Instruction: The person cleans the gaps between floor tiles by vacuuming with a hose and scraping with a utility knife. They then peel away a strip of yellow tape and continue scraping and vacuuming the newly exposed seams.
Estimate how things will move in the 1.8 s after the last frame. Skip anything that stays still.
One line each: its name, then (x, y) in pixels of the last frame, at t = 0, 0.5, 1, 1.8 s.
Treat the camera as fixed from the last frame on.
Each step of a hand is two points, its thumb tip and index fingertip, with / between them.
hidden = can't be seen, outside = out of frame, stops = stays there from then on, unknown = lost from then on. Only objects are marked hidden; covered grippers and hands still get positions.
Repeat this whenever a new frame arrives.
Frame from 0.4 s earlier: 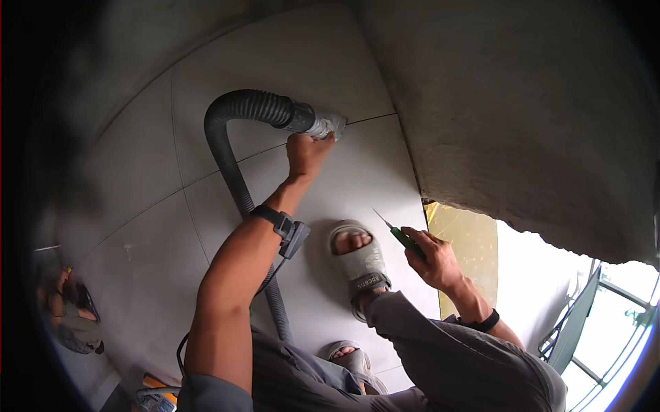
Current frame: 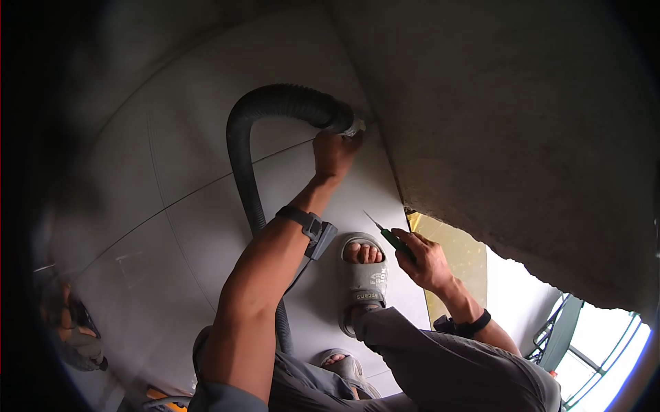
black vacuum hose with taped nozzle: (318, 108) (271, 183) (190, 175) outside
green utility knife: (393, 239) (396, 253) (387, 246) outside
left hand: (360, 130)/(352, 126) (321, 186)/(318, 179) (222, 173)/(211, 173) outside
right hand: (399, 255)/(396, 232) (401, 268)/(398, 248) (394, 260)/(390, 244) outside

